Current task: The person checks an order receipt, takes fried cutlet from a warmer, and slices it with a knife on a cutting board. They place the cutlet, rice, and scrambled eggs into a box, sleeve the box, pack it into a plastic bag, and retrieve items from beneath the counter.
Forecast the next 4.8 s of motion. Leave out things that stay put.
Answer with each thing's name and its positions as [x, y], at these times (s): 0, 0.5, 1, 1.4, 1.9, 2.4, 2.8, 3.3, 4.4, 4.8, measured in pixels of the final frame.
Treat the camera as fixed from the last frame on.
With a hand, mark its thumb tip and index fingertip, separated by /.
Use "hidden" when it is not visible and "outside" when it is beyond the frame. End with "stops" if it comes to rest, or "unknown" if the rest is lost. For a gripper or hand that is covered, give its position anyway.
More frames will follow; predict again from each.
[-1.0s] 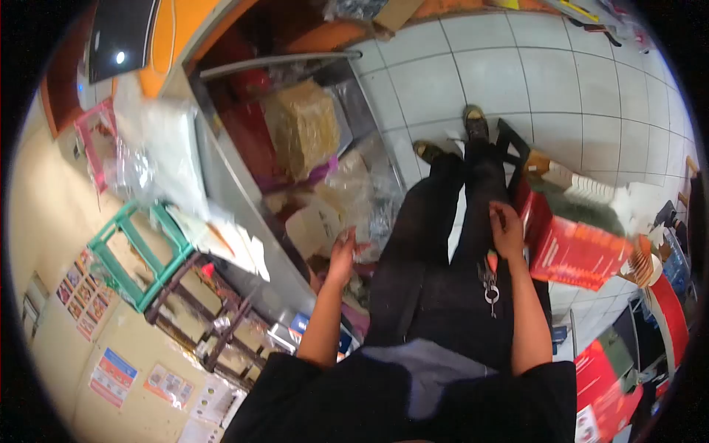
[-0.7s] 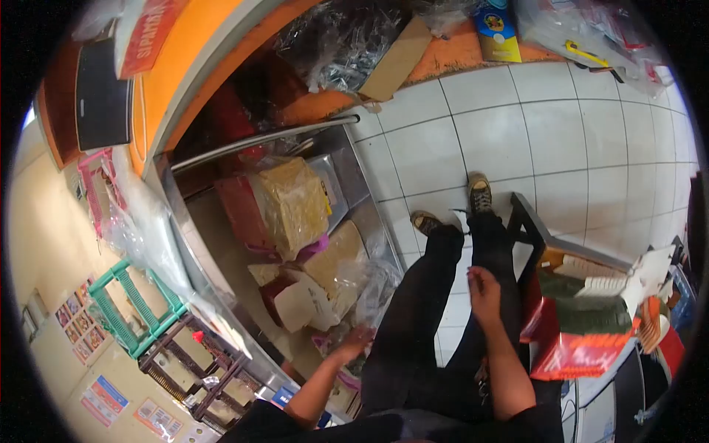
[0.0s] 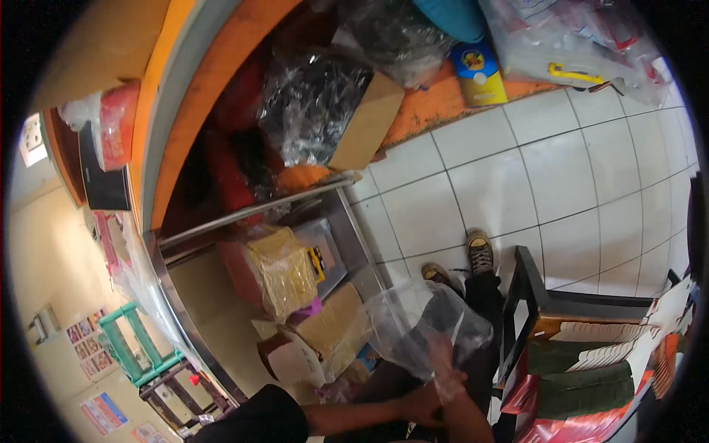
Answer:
clear empty plastic bag: [427, 327] [445, 310] [455, 299] [455, 296] [434, 293] [321, 209] [305, 191] [307, 185] [300, 187] [306, 189]
open brown cardboard box: [346, 116] [346, 116] [346, 116] [346, 116] [346, 116] [346, 116] [346, 116] [323, 121] [305, 114] [305, 114]
loose clear bag of dark items: [310, 109] [310, 109] [310, 109] [310, 109] [310, 109] [286, 117] [267, 125] [284, 115] [228, 113] [228, 113]
small plastic-wrapped dark bundle: hidden hidden hidden hidden hidden hidden [324, 138] [324, 138] [305, 137] hidden
left hand: [446, 416]/[460, 379] [442, 411]/[463, 377] [444, 397]/[465, 364] [451, 390]/[477, 356] [427, 348]/[436, 306] [333, 209]/[303, 193] [333, 152]/[294, 149] [344, 153]/[304, 149] [320, 163]/[283, 154] [321, 162]/[286, 154]
right hand: [426, 339]/[428, 337] [425, 327]/[426, 326] [427, 320]/[429, 320] [428, 346]/[432, 345] [402, 329]/[410, 320] [324, 146]/[325, 130] [302, 130]/[296, 108] [315, 74]/[323, 66] [312, 115]/[301, 108] [255, 13]/outside

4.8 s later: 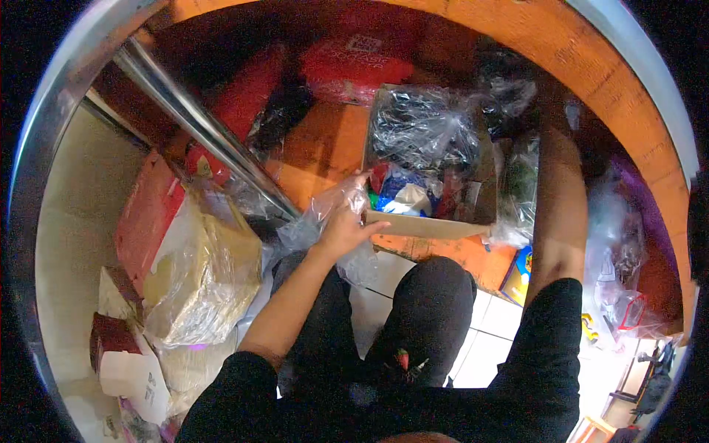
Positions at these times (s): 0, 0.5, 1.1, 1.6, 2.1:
clear empty plastic bag: [330, 227] [329, 226] [327, 228] [327, 230] [311, 262]
large plastic-wrapped dark bundle: [424, 131] [418, 118] [443, 69] [443, 69] hidden
blue pack of disposable gloves: [405, 193] [405, 193] [405, 193] [416, 154] [371, 293]
left hand: [383, 224]/[365, 176] [385, 226]/[362, 177] [386, 225]/[366, 190] [385, 228]/[367, 182] [349, 285]/[369, 281]
right hand: [519, 69]/[531, 63] [444, 103]/[451, 83] [415, 142]/[422, 119] [443, 152]/[445, 130] [370, 325]/[377, 303]

